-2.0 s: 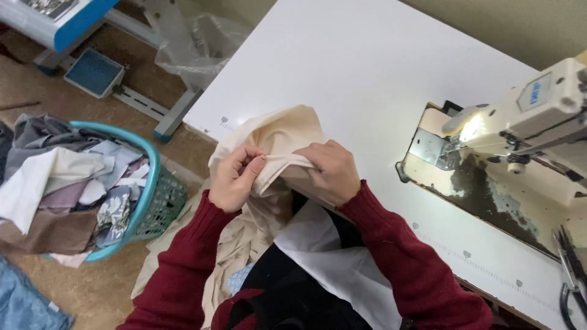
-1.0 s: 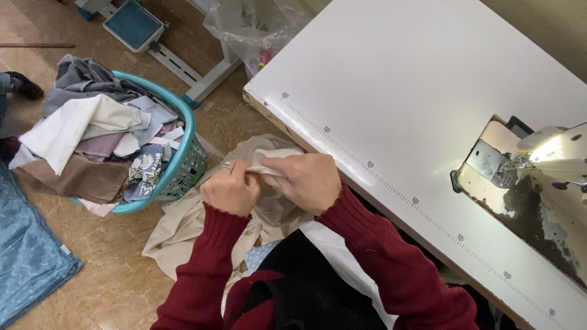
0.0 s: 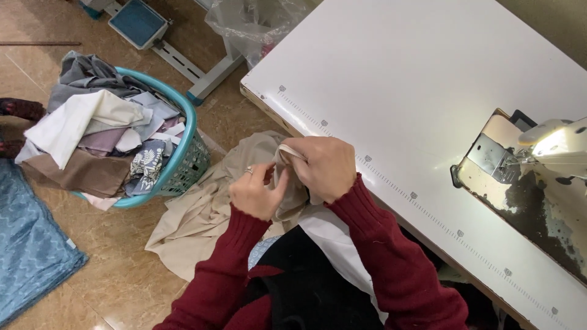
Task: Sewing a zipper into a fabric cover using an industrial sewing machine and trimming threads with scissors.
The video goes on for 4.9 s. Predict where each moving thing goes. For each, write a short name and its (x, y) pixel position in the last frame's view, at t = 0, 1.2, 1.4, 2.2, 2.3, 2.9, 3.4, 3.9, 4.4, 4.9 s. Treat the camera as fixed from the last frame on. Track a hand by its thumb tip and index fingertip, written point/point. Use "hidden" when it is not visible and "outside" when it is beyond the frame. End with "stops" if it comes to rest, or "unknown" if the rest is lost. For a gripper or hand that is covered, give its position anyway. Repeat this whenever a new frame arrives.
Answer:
cream satin fabric cover: (266, 170) (256, 174) (255, 175) (211, 145) (231, 176) (223, 167) (235, 178) (231, 169) (222, 154) (251, 175)
left hand: (283, 171)/(273, 165) (233, 166)/(239, 173) (227, 163)/(234, 170) (264, 190)/(273, 124) (259, 198)/(273, 170) (242, 140)/(243, 88) (255, 122)/(257, 130) (241, 164)/(256, 120) (198, 11)/(203, 20) (246, 164)/(244, 157)
right hand: (290, 151)/(283, 151) (247, 200)/(249, 176) (249, 197)/(263, 193) (256, 200)/(273, 213) (263, 205)/(268, 201) (262, 186)/(258, 197) (252, 206)/(256, 192) (266, 162)/(261, 168) (254, 226)/(260, 217) (282, 187)/(279, 186)

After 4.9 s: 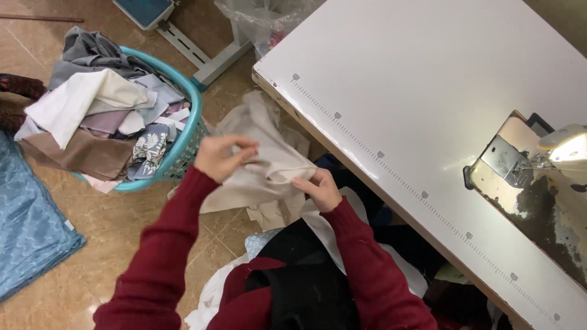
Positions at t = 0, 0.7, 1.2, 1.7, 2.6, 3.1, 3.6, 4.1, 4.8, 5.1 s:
cream satin fabric cover: (261, 165) (289, 197) (277, 200) (281, 195) (409, 161) (429, 179) (434, 181) (441, 164) (460, 133) (462, 125)
left hand: (256, 153)/(255, 146) (289, 184)/(290, 176) (246, 201)/(253, 186) (248, 180)/(250, 177) (511, 115)/(506, 116) (499, 158)/(495, 158) (496, 153)/(492, 145) (498, 132)/(503, 135) (526, 101)/(521, 103) (530, 91)/(525, 91)
right hand: (291, 179)/(289, 178) (363, 207)/(337, 196) (361, 215)/(369, 205) (356, 219)/(360, 207) (424, 251)/(426, 249) (431, 258)/(435, 250) (441, 263)/(434, 252) (467, 240)/(470, 235) (499, 211)/(502, 210) (504, 202)/(510, 200)

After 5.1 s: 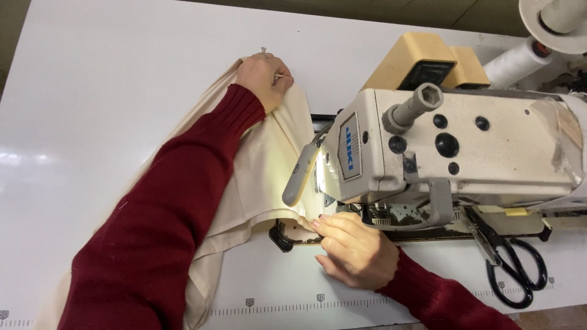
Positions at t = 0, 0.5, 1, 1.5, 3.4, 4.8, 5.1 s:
cream satin fabric cover: (243, 179) (238, 159) (188, 131) (178, 226) (166, 266) (147, 165) (146, 170)
left hand: (288, 79)/(286, 80) (277, 59)/(274, 62) (289, 161)/(292, 142) (261, 250)/(256, 253) outside (313, 108)/(342, 72) (283, 136)/(285, 101)
right hand: (317, 254)/(322, 243) (327, 229)/(328, 224) (381, 178)/(374, 169) (332, 222)/(325, 222) outside outside outside/(368, 318)

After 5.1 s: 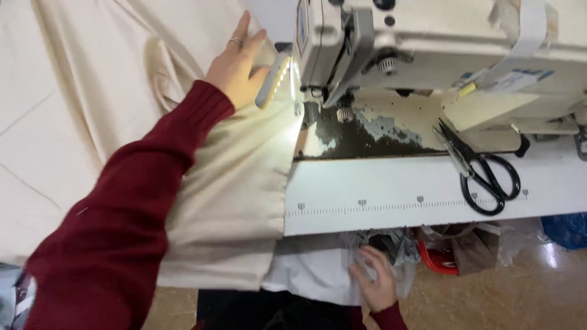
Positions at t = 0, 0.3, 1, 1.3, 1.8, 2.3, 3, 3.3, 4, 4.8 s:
cream satin fabric cover: (138, 115) (154, 137) (147, 156) (147, 156) (147, 156) (147, 156) (119, 88) (126, 84) (126, 80) (120, 88)
white fabric piece: (312, 270) (296, 276) (288, 323) outside outside (195, 221) (214, 174) (207, 154) (226, 170) (227, 173)
left hand: (265, 71)/(264, 35) (256, 194)/(262, 166) (270, 264)/(277, 275) (242, 268)/(231, 287) outside (276, 133)/(279, 119) (277, 87)/(287, 73) (262, 127)/(249, 123) (273, 94)/(273, 97) (260, 123)/(252, 120)
right hand: (352, 268)/(358, 252) (340, 239)/(344, 221) (349, 284)/(344, 275) (362, 280)/(356, 277) (204, 93)/(180, 97) (281, 159)/(271, 150) (287, 138)/(276, 130) (273, 169)/(264, 167) (310, 138)/(294, 135) (292, 148)/(282, 149)

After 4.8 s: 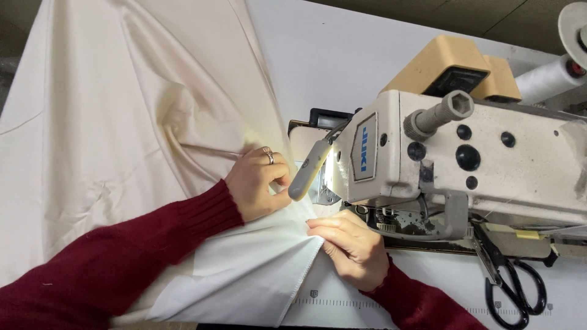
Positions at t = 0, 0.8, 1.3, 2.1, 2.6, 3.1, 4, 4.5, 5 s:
cream satin fabric cover: (147, 142) (162, 116) (158, 102) (160, 113) (369, 227) stops
white fabric piece: (248, 266) (252, 253) (260, 245) (253, 244) (249, 208) stops
large black scissors: (506, 275) (506, 275) (506, 275) (506, 275) (502, 271) (526, 280) (529, 274) stops
small silver thread snips: (486, 264) (486, 264) (486, 264) (486, 264) (486, 264) (499, 257) (585, 238) outside hidden
left hand: (285, 189)/(278, 188) (315, 154)/(313, 164) (319, 150)/(310, 159) (309, 139)/(310, 137) outside (506, 316)/(508, 307) outside/(586, 321) outside/(579, 320) outside/(570, 320)
right hand: (319, 238)/(308, 234) (323, 232)/(312, 218) (332, 230)/(320, 218) (347, 245)/(341, 236) (540, 286)/(541, 275) (511, 262)/(504, 248) outside outside outside

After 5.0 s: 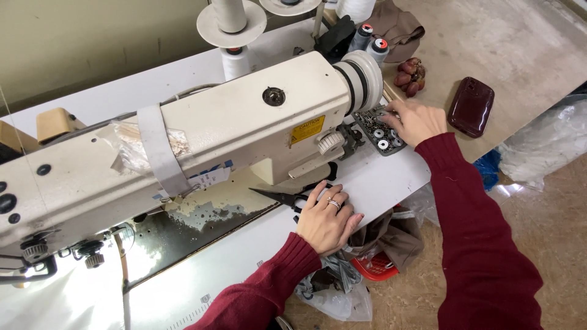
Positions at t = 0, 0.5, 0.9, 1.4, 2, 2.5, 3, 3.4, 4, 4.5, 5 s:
large black scissors: (298, 200) (298, 200) (298, 200) (298, 200) (298, 200) (298, 200) (298, 200) (308, 217) (386, 173) (385, 161) (394, 156)
left hand: (362, 216)/(349, 211) (362, 215)/(348, 213) (363, 214)/(348, 213) (362, 212)/(347, 214) (361, 212)/(347, 215) (360, 210)/(347, 214) (304, 194)/(315, 210) (257, 181)/(288, 195) (310, 186)/(315, 205) (316, 185)/(314, 204) (316, 184)/(314, 204)
right hand: (386, 115)/(388, 110) (386, 115)/(393, 116) (374, 125)/(377, 118) (359, 130)/(365, 129) (363, 127)/(369, 128) (364, 124)/(370, 122) (371, 168)/(374, 162) (334, 232)/(315, 195) (397, 138)/(371, 167) (399, 134)/(377, 158) (402, 132)/(381, 154)

